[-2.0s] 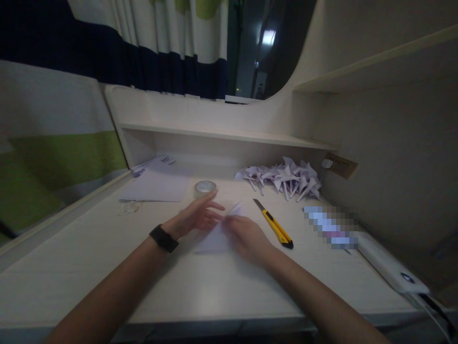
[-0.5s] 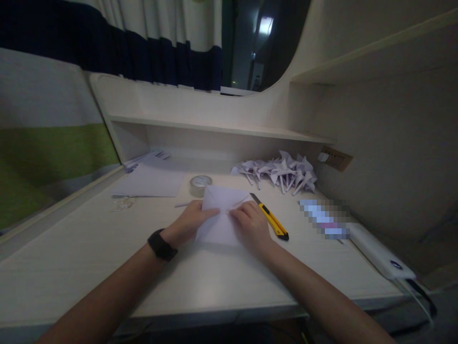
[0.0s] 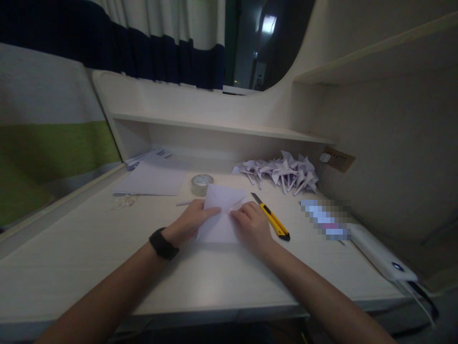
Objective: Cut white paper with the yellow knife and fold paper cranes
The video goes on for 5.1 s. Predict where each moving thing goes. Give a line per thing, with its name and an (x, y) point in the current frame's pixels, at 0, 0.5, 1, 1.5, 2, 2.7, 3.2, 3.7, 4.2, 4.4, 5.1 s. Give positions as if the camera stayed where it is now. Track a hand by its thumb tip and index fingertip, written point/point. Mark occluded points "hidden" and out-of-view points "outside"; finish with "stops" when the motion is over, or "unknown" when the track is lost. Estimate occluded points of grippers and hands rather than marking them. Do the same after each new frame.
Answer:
white paper square: (224, 213) (226, 216) (229, 217) (229, 213) (230, 210) (238, 204) (239, 204) (220, 196) (222, 202) (223, 195) (224, 191)
left hand: (224, 210)/(225, 211) (227, 213)/(229, 215) (231, 217)/(232, 217) (231, 213)/(231, 215) (231, 211)/(233, 214) (229, 217)/(238, 205) (232, 214)/(238, 207) (217, 198)/(218, 198) (216, 204)/(212, 202) (216, 198)/(217, 194) (214, 196)/(218, 198)
right hand: (235, 215)/(232, 216) (236, 216)/(235, 219) (238, 215)/(236, 219) (238, 212)/(236, 214) (239, 211)/(235, 209) (244, 208)/(239, 211) (243, 208)/(239, 210) (244, 202)/(244, 202) (238, 206)/(239, 207) (242, 203)/(241, 203) (245, 202)/(243, 202)

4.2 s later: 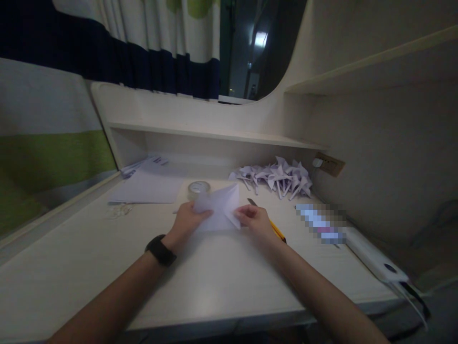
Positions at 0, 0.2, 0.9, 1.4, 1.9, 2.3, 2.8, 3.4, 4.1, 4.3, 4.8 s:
white paper square: (219, 208) (220, 202) (220, 198) (217, 204) (210, 237) (211, 225) (224, 227) (226, 221) stops
left hand: (213, 211)/(209, 209) (213, 205)/(214, 201) (211, 203)/(215, 205) (206, 202)/(206, 196) (224, 210)/(212, 213) (216, 210)/(214, 213) (222, 223)/(222, 217) (225, 221)/(224, 218) (227, 223)/(224, 223) (227, 224)/(225, 224) (227, 225)/(224, 228)
right hand: (235, 213)/(235, 213) (238, 210)/(238, 210) (241, 208)/(239, 208) (239, 212)/(235, 212) (220, 241)/(221, 246) (223, 243)/(219, 243) (233, 222)/(232, 224) (233, 224)/(228, 221) (235, 226)/(231, 225) stops

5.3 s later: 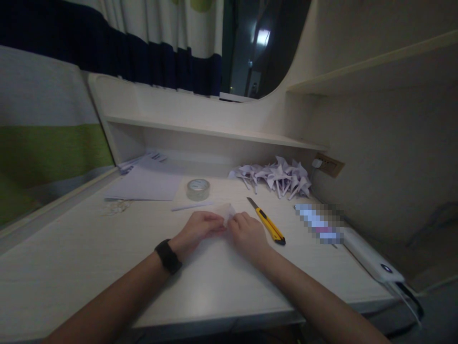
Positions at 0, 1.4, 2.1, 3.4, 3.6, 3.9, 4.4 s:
white paper square: (227, 218) (226, 222) (227, 224) (231, 235) (231, 236) (232, 235) (233, 240)
left hand: (229, 224)/(224, 229) (223, 226)/(221, 221) (226, 226)/(222, 222) (226, 221)/(223, 220) (227, 222)/(224, 221) (227, 221)/(223, 220) (226, 218)/(230, 202)
right hand: (232, 226)/(232, 229) (234, 225)/(233, 229) (234, 223)/(232, 228) (232, 223)/(231, 227) (233, 224)/(230, 227) (231, 223)/(230, 226) (253, 222)/(250, 220)

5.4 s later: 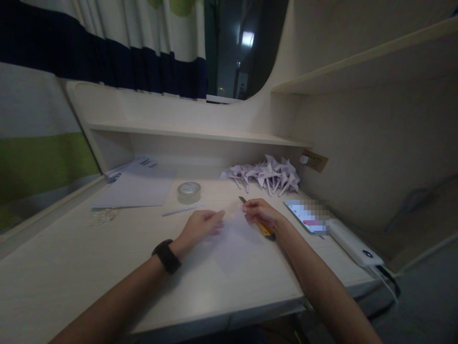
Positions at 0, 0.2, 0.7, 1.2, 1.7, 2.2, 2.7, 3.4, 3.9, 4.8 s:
white paper square: (233, 239) (232, 239) (224, 243) (222, 246) (223, 245) (221, 243) (221, 245) (220, 244) (223, 247) (218, 250)
left hand: (226, 216)/(224, 223) (224, 225)/(223, 221) (225, 228)/(221, 214) (226, 233)/(221, 237) (225, 235)/(224, 241) (211, 218)/(213, 212) (214, 223)/(213, 214) (216, 216)/(216, 213) (222, 226)/(225, 227) (222, 220)/(223, 227)
right hand: (242, 212)/(243, 211) (240, 210)/(242, 210) (235, 223)/(232, 224) (234, 226)/(229, 228) (240, 229)/(230, 231) (240, 225)/(233, 227) (235, 224)/(231, 226) (235, 227)/(230, 228) (233, 221)/(233, 220) (231, 223)/(227, 223)

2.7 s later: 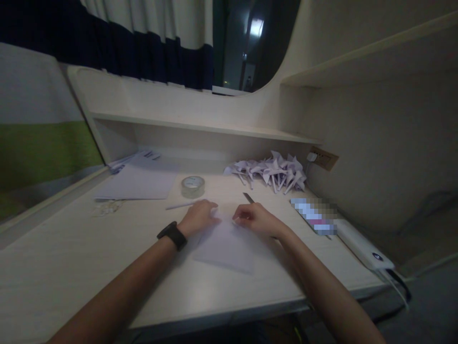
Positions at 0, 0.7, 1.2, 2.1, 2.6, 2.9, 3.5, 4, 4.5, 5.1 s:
white paper square: (225, 241) (223, 241) (227, 244) (222, 246) (221, 248) (222, 248) (222, 248) (221, 248) (215, 243) (214, 241)
left hand: (218, 218)/(217, 209) (220, 212)/(220, 208) (227, 222)/(229, 224) (227, 216)/(228, 223) (229, 225)/(229, 228) (229, 225)/(228, 223) (228, 224)/(227, 221) (228, 226)/(227, 224) (227, 220)/(221, 214) (221, 221)/(220, 214)

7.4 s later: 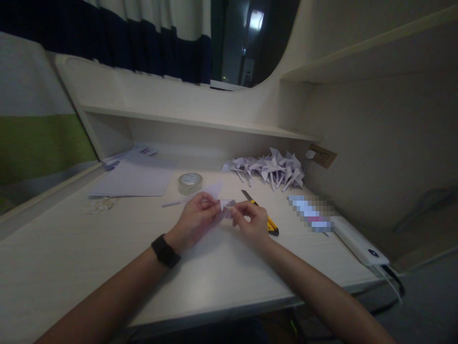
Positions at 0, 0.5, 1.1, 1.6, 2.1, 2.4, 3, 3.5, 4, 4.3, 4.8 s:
white paper square: (217, 212) (213, 221) (215, 222) (214, 231) (215, 232) (215, 227) (205, 234) (199, 231) (202, 238) stops
left hand: (223, 207)/(213, 204) (225, 209)/(214, 207) (225, 208)/(217, 207) (227, 208)/(225, 215) (227, 211)/(221, 217) (226, 205)/(222, 212) (214, 220)/(208, 227) (196, 203)/(195, 205) (202, 214)/(201, 206) (199, 217)/(203, 217) (193, 222)/(195, 216)
right hand: (233, 209)/(233, 215) (232, 209)/(233, 214) (231, 210)/(232, 215) (233, 208)/(232, 211) (232, 212)/(228, 212) (230, 214)/(225, 209) (221, 221)/(218, 216) (217, 226)/(213, 222) (220, 229)/(217, 230) stops

